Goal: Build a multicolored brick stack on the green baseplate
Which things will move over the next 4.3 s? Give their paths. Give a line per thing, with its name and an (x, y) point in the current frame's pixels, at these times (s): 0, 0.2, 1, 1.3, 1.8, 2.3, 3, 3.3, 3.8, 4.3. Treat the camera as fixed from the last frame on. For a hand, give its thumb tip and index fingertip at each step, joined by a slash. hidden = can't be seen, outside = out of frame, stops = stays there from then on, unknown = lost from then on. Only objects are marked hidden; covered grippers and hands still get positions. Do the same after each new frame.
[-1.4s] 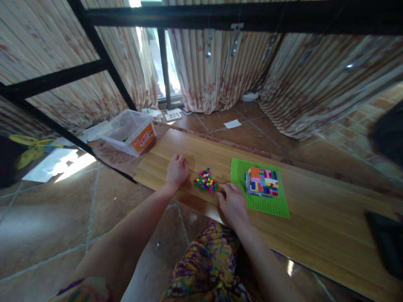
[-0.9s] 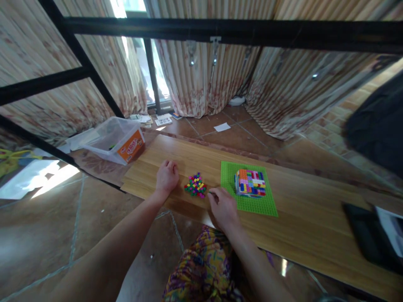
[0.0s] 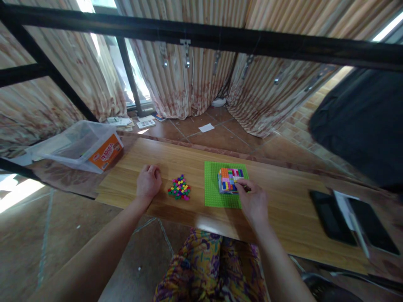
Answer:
small red brick: hidden hidden hidden hidden hidden (190, 196) (220, 192) (241, 183) stops
right hand: (237, 183)/(235, 184) (239, 184)/(235, 183) (238, 181)/(237, 182) (238, 181)/(237, 183) (195, 198)/(191, 198) (191, 195)/(188, 197) (223, 195)/(217, 194) (244, 185)/(240, 184) (241, 184)/(238, 179) (238, 181)/(240, 178)

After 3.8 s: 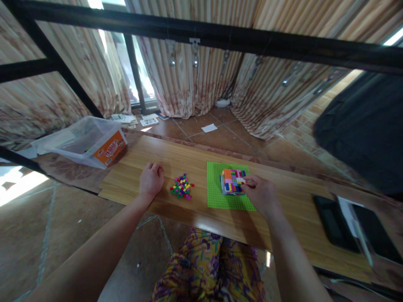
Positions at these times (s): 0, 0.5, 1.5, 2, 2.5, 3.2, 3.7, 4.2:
small red brick: hidden hidden hidden hidden hidden (189, 197) (193, 194) (245, 183)
right hand: (243, 185)/(241, 180) (241, 182)/(242, 179) (241, 182)/(243, 180) (241, 182)/(244, 179) (209, 199)/(208, 196) (191, 195)/(187, 198) (197, 195)/(192, 198) (249, 186)/(244, 184)

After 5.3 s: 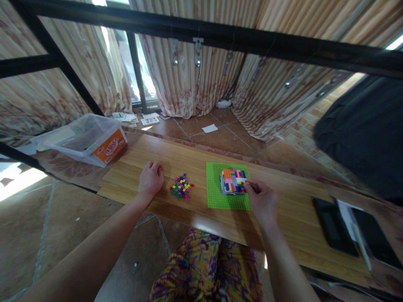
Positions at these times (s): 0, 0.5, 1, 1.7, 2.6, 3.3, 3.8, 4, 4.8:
small green brick: hidden hidden hidden (177, 195) (250, 186) (243, 184) (249, 184) (248, 183) (246, 184)
right hand: (245, 183)/(244, 182) (243, 182)/(244, 182) (220, 199)/(218, 197) (179, 197)/(174, 199) (251, 186)/(247, 184) (247, 184)/(243, 185) (251, 184)/(248, 183) (249, 184)/(247, 183) (244, 184)/(247, 183)

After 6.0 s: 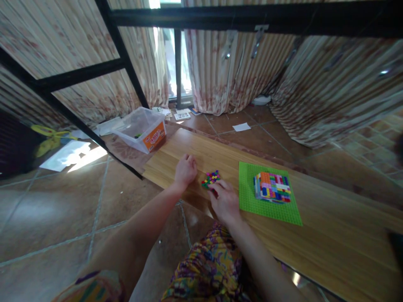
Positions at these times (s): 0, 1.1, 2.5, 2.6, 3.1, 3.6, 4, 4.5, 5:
small green brick: (210, 188) (287, 201) (289, 193) (288, 193) (291, 192) (293, 193) (288, 189) hidden hidden
right hand: (210, 191)/(207, 189) (285, 202)/(286, 200) (291, 195)/(296, 193) (291, 195)/(296, 193) (291, 194)/(293, 191) (297, 193)/(296, 190) (290, 190)/(290, 190) (302, 191)/(297, 193) (228, 203)/(226, 202)

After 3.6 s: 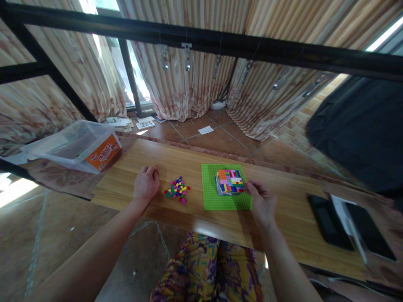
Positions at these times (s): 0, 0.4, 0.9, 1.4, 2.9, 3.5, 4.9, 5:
small magenta brick: (184, 201) (184, 201) (184, 201) (184, 201) (236, 185) (236, 186) hidden hidden
right hand: (247, 184)/(247, 181) (242, 183)/(243, 182) (249, 182)/(247, 184) (192, 210)/(191, 208) (236, 187)/(235, 186) (237, 186)/(235, 187) (185, 204)/(185, 203) (183, 202)/(183, 202)

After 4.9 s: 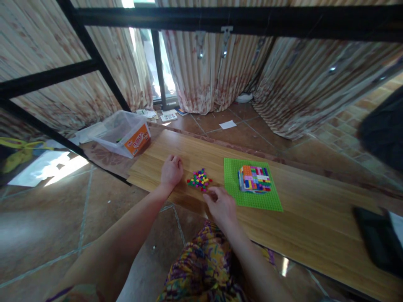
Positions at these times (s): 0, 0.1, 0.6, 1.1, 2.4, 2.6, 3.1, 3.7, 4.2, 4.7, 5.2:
small purple-pink brick: (204, 190) (203, 190) (220, 195) (262, 194) (263, 184) (263, 184) (263, 183) hidden hidden hidden hidden
small yellow brick: hidden hidden hidden hidden hidden hidden hidden hidden (206, 186) (245, 198) (267, 183)
right hand: (207, 194)/(206, 193) (204, 192)/(204, 192) (220, 195)/(218, 196) (263, 198)/(259, 195) (266, 186)/(260, 186) (266, 186)/(260, 186) (268, 186)/(261, 186) (219, 196)/(214, 195) (208, 187)/(205, 190) (246, 200)/(244, 200) (269, 185)/(266, 186)

